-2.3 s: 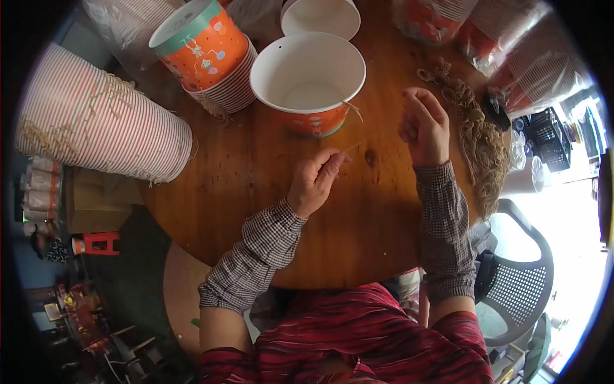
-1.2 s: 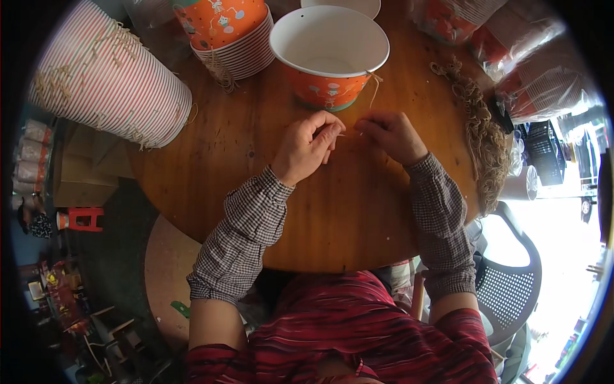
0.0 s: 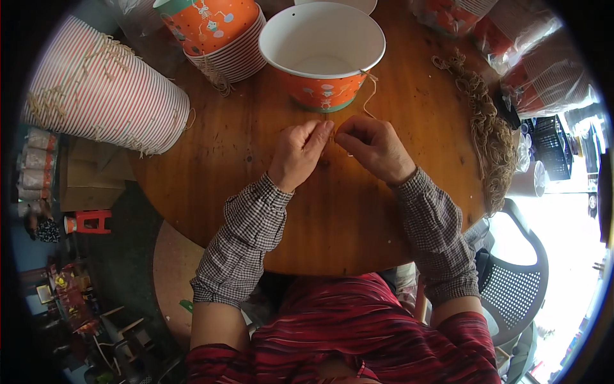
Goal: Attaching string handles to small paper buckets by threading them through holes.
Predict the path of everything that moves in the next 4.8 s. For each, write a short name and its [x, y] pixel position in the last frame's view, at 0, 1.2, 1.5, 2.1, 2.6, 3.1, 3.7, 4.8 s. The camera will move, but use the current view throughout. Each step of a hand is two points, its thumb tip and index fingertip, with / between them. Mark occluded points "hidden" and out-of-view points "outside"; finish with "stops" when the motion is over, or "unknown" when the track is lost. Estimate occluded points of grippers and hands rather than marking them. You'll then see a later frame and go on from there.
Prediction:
orange paper bucket with white interior: [322, 56] [323, 53] [321, 49] [356, 84] [347, 144] [326, 101] [311, 73] [328, 77]
piece of tan twine: [367, 112] [370, 101] [362, 95] [379, 115] [356, 108] [334, 89] [346, 60] [354, 72]
left hand: [329, 122]/[325, 141] [328, 113]/[327, 89] [341, 91]/[339, 53] [350, 144]/[324, 123] [281, 118]/[276, 129] [376, 153]/[372, 114] [317, 108]/[318, 98] [327, 116]/[328, 107]
right hand: [341, 138]/[342, 137] [381, 103]/[381, 98] [372, 105]/[366, 104] [430, 97]/[428, 93] [434, 85]/[431, 80] [399, 94]/[396, 91] [357, 120]/[357, 123] [356, 117]/[356, 120]

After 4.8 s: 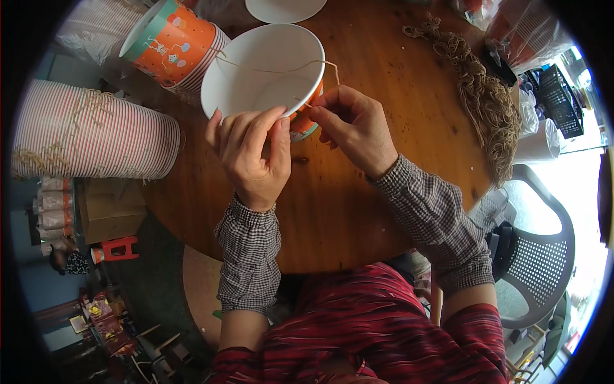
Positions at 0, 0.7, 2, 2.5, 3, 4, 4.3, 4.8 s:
orange paper bucket with white interior: [265, 81] [237, 89] stops
piece of tan twine: [307, 64] [306, 70] [301, 60] [297, 45] [285, 36] stops
left hand: [282, 116]/[280, 107] [306, 117]/[295, 113] [325, 149]/[335, 143] [322, 102]/[336, 101] [299, 99]/[338, 86] unknown
right hand: [316, 109]/[319, 112] [311, 120]/[316, 115] [323, 101]/[322, 92] [347, 78]/[343, 74] [375, 56]/[372, 57] [363, 63]/[361, 65] stops

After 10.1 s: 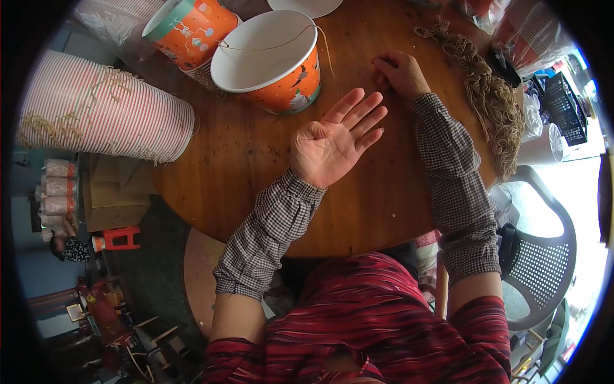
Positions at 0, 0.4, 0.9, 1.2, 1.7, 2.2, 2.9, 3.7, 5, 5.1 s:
left hand: [331, 125]/[361, 86] [329, 117]/[322, 145] [322, 113]/[315, 138] [316, 111]/[311, 134] unknown
right hand: [376, 61]/[373, 62] [376, 60]/[374, 62] [376, 60]/[374, 61] [376, 60]/[374, 61] [375, 60]/[373, 62] [376, 60]/[375, 62] [379, 59]/[378, 62] [357, 74]/[356, 70] [335, 83]/[337, 88] [338, 80]/[339, 86]

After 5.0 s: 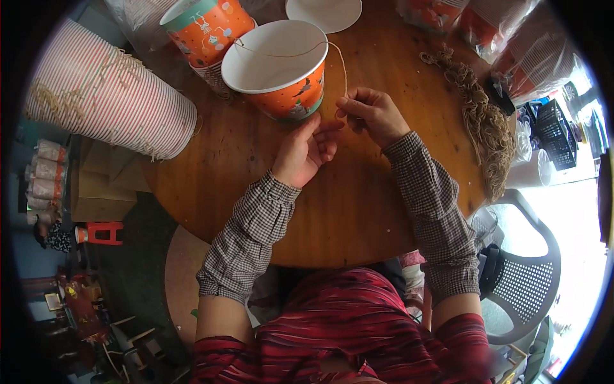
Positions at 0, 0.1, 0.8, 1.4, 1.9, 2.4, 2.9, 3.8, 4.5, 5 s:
orange paper bucket with white interior: [277, 69] [277, 69] [277, 69] [277, 69] [277, 69] [277, 69] [277, 69] [281, 77] [274, 134] [274, 134]
piece of tan twine: [328, 42] [327, 41] [328, 44] [327, 45] [325, 45] [327, 50] [328, 51] [341, 65] [364, 117] [359, 135]
left hand: [318, 113]/[337, 123] [319, 115]/[336, 124] [327, 121]/[335, 127] [319, 115]/[320, 113] [317, 115]/[319, 132] [322, 121]/[317, 125] [321, 123]/[318, 123] [306, 102]/[311, 77] [348, 214]/[312, 195] [321, 218]/[315, 220]
right hand: [342, 100]/[343, 105] [345, 98]/[346, 103] [355, 98]/[356, 107] [329, 122]/[327, 126] [326, 131]/[327, 132] [329, 127]/[330, 124] [330, 127]/[331, 124] [343, 103]/[342, 107] [340, 196]/[338, 189] [333, 227]/[333, 217]

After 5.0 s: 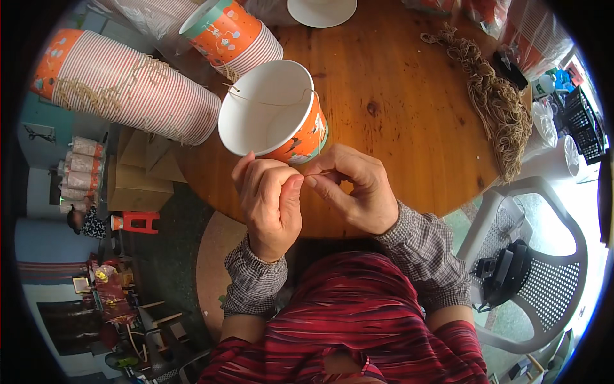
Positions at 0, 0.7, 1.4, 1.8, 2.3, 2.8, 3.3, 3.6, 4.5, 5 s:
orange paper bucket with white interior: [272, 111] [272, 111] [272, 111] [273, 107] [272, 118] [278, 123] [321, 149] [311, 174] [316, 297] [321, 284]
piece of tan twine: [312, 91] [312, 100] [312, 104] [314, 104] [315, 109] [321, 120] [366, 162] [356, 194] [349, 318] [355, 307]
left hand: [300, 172]/[297, 175] [303, 180]/[299, 180] [303, 175]/[302, 174] [296, 141]/[290, 123] [300, 147]/[302, 127] [308, 157]/[309, 146] [315, 207]/[317, 201] [314, 238]/[311, 233] [321, 333]/[318, 329] [326, 326]/[330, 320]
right hand: [315, 183]/[313, 173] [314, 183]/[313, 177] [319, 182]/[319, 182] [325, 146]/[326, 149] [320, 148]/[321, 151] [317, 154]/[319, 154] [348, 214]/[345, 196] [344, 239]/[338, 227] [343, 338]/[342, 337] [346, 324]/[344, 325]

